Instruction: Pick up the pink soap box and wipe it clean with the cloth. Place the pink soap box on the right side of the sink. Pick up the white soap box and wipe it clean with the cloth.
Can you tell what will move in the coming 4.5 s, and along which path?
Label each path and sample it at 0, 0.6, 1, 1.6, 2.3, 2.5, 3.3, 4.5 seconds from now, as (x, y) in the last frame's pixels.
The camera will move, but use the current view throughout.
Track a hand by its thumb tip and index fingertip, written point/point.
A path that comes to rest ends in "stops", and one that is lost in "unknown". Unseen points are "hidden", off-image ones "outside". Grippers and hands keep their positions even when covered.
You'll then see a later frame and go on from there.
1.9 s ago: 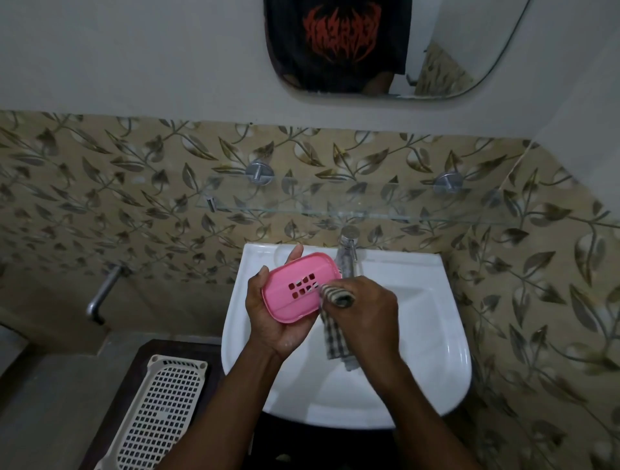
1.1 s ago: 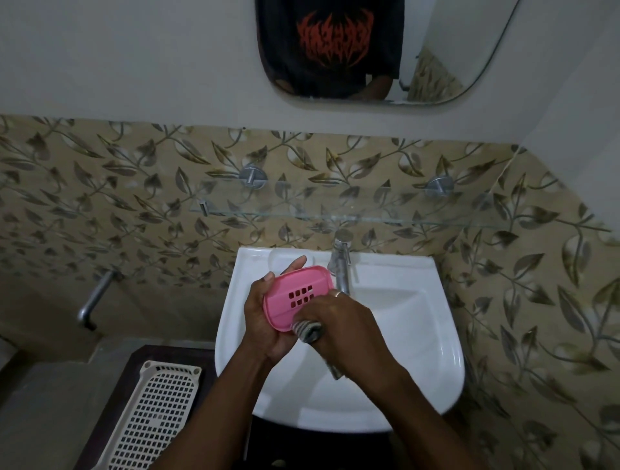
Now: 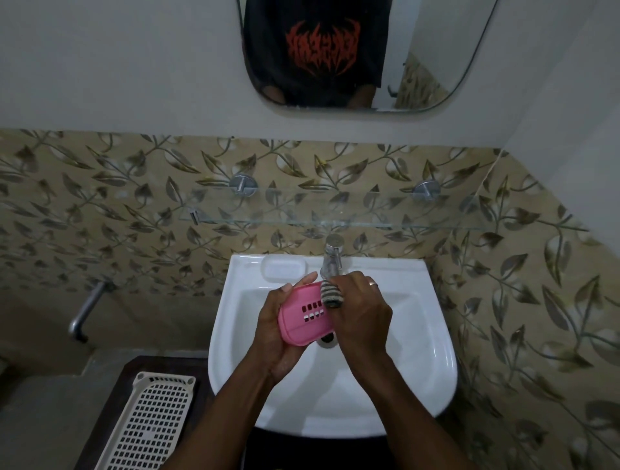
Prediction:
pink slotted soap box base: (309, 314) (322, 333) (338, 338) (361, 310) (398, 282) (396, 280) (390, 278) (390, 278)
white patterned soap box lid: (284, 268) (284, 268) (284, 268) (284, 268) (284, 268) (284, 268) (284, 268) (281, 284)
checkered cloth: (332, 298) (339, 351) (373, 368) (378, 359) (416, 336) (414, 330) (407, 323) (365, 359)
left hand: (299, 287)/(320, 279) (338, 319)/(338, 290) (352, 373)/(353, 292) (363, 340)/(337, 297) (390, 297)/(381, 271) (388, 290)/(382, 270) (382, 287)/(373, 274) (256, 285)/(257, 289)
right hand: (331, 292)/(337, 284) (338, 315)/(337, 327) (350, 319)/(340, 326) (369, 317)/(371, 324) (405, 299)/(420, 288) (400, 296)/(412, 285) (394, 289)/(409, 291) (351, 323)/(359, 324)

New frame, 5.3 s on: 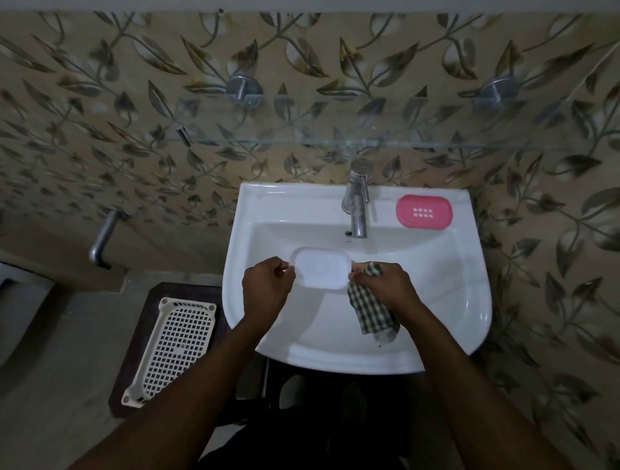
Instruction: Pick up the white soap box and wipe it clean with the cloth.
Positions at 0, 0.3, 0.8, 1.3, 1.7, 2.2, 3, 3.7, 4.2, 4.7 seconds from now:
white patterned soap box lid: (321, 268) (328, 262) (329, 243) (325, 224) (317, 250) (299, 248) (300, 242) (319, 257) (319, 261) (315, 257)
checkered cloth: (372, 305) (386, 303) (388, 294) (384, 278) (368, 290) (333, 314) (347, 266) (324, 248) (326, 254) (322, 258)
left hand: (291, 267)/(290, 276) (296, 258)/(293, 269) (295, 241)/(294, 259) (289, 229)/(289, 235) (282, 244)/(280, 257) (265, 226)/(288, 219) (272, 223)/(314, 220) (294, 241)/(329, 238) (297, 245)/(330, 243) (292, 242)/(326, 240)
right hand: (352, 277)/(352, 270) (366, 276)/(361, 264) (361, 262)/(362, 252) (357, 246)/(358, 234) (347, 253)/(353, 253) (315, 275)/(323, 279) (333, 236)/(335, 217) (319, 230)/(323, 224) (329, 233)/(329, 228) (319, 237)/(323, 233)

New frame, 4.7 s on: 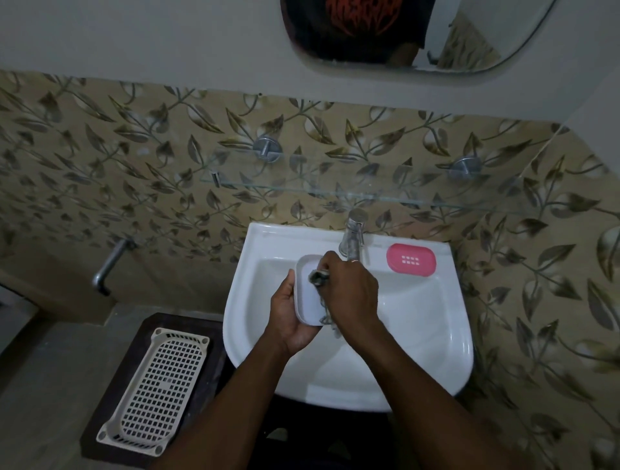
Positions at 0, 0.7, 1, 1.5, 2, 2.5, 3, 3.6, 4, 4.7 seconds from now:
white patterned soap box lid: (315, 290) (315, 284) (318, 283) (318, 273) (319, 276) (315, 286) (314, 284) (303, 275) (294, 254) (292, 256)
checkered cloth: (323, 289) (316, 305) (328, 292) (321, 322) (321, 327) (324, 334) (319, 339) (323, 289) (313, 293) (298, 272)
left hand: (296, 274)/(325, 275) (295, 268)/(327, 273) (300, 264)/(327, 267) (299, 259)/(333, 274) (301, 261)/(333, 276) (297, 268)/(321, 276) (297, 269)/(322, 274) (290, 259)/(313, 248) (277, 245)/(299, 234) (276, 247)/(299, 236)
right hand: (321, 270)/(325, 267) (307, 299)/(304, 288) (337, 280)/(333, 265) (306, 292)/(314, 287) (308, 294)/(316, 288) (314, 307)/(321, 299) (296, 323)/(310, 301) (339, 285)/(324, 268) (310, 274)/(303, 257) (311, 268)/(301, 251)

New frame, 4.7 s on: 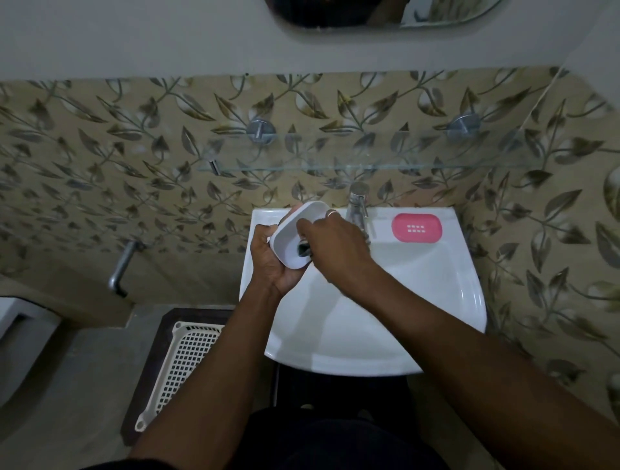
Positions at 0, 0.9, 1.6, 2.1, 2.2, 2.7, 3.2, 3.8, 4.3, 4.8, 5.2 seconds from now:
white patterned soap box lid: (298, 235) (306, 246) (314, 264) (321, 254) (324, 254) (330, 259) (316, 246) (318, 247) (310, 245) (305, 246) (314, 266)
checkered cloth: (305, 249) (323, 278) (340, 269) (343, 237) (329, 242) (347, 230) (312, 272) (342, 247) (324, 292) (343, 286) (343, 267)
left hand: (281, 227)/(303, 214) (285, 216)/(315, 219) (294, 231)/(326, 238) (314, 241)/(328, 238) (312, 238)/(329, 240) (308, 245)/(326, 241) (303, 239)/(337, 243) (294, 233)/(318, 232) (288, 234)/(309, 233) (288, 235)/(304, 231) (302, 233)/(325, 250)
right hand: (317, 243)/(306, 228) (333, 273)/(317, 261) (318, 239)/(321, 240) (339, 227)/(337, 208) (328, 242)/(320, 229) (348, 234)/(339, 218) (319, 273)/(302, 259) (344, 250)/(333, 235) (327, 290)/(311, 267) (336, 259)/(340, 248) (332, 241)/(330, 238)

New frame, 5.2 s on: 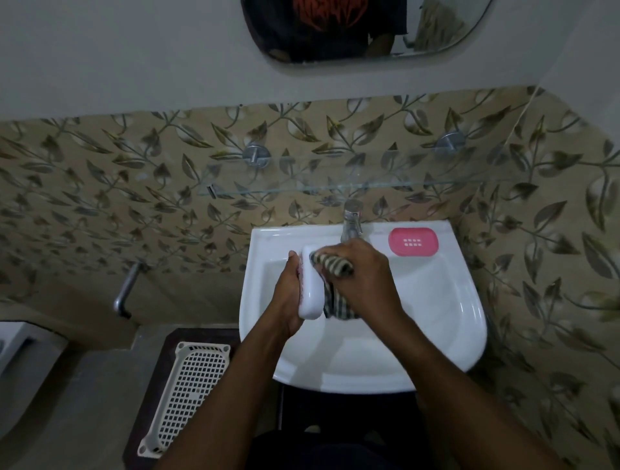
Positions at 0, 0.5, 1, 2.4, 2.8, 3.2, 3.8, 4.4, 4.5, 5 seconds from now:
white patterned soap box lid: (310, 283) (297, 276) (302, 279) (300, 280) (319, 302) (306, 295) (320, 290) (298, 304) (291, 303) (270, 300)
checkered cloth: (335, 284) (320, 301) (334, 280) (329, 299) (340, 271) (337, 303) (341, 275) (342, 288) (336, 289) (311, 254)
left hand: (296, 251)/(321, 266) (275, 255)/(308, 266) (279, 241)/(307, 258) (282, 249)/(300, 260) (301, 231)/(331, 255) (266, 218)/(301, 240) (291, 210)/(324, 232) (257, 243)/(287, 258) (247, 247)/(277, 262) (224, 259)/(252, 272)
right hand: (323, 259)/(322, 255) (316, 303)/(304, 281) (312, 258)/(314, 247) (321, 292)/(312, 267) (318, 251)/(318, 247) (321, 297)/(318, 281) (328, 268)/(329, 265) (339, 255)/(347, 263) (332, 257)/(338, 263) (306, 239)/(312, 238)

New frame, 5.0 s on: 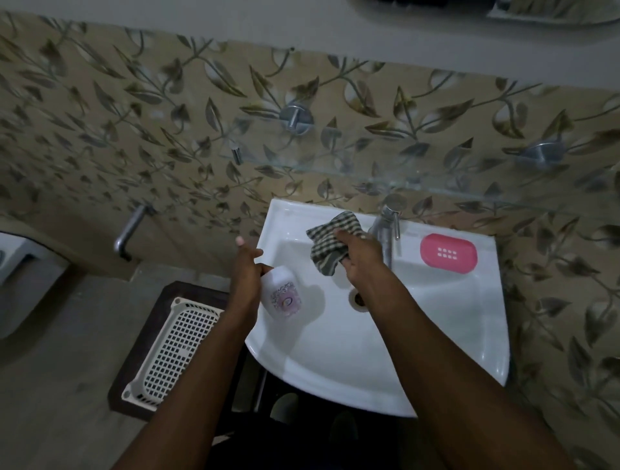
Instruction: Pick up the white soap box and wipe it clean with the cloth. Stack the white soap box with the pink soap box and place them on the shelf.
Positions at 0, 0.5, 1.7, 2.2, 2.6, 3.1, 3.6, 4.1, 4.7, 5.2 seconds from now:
pink slotted soap box base: (449, 253) (449, 253) (449, 253) (449, 254) (457, 248) (418, 258) (350, 237) (356, 236) stops
white patterned soap box lid: (281, 293) (272, 290) (472, 271) (498, 260) (514, 260) (477, 286) (423, 262) (378, 221) (371, 222) (368, 226)
checkered cloth: (332, 242) (311, 221) (302, 224) stops
left hand: (237, 237)/(266, 256) (234, 237)/(263, 259) (426, 253)/(434, 252) (424, 254)/(433, 253) (445, 249)/(439, 237) (431, 251)/(409, 222) (316, 200)/(348, 207) (328, 187)/(350, 190) (328, 190)/(356, 191) (337, 190)/(364, 197)
right hand: (333, 231)/(340, 230) (313, 215)/(322, 215) (445, 286)/(487, 258) (493, 248)/(488, 252) (509, 245)/(505, 253) (478, 272)/(465, 263) (412, 249)/(402, 254) (363, 219)/(383, 191) (361, 219)/(376, 188) (390, 202)/(379, 193)

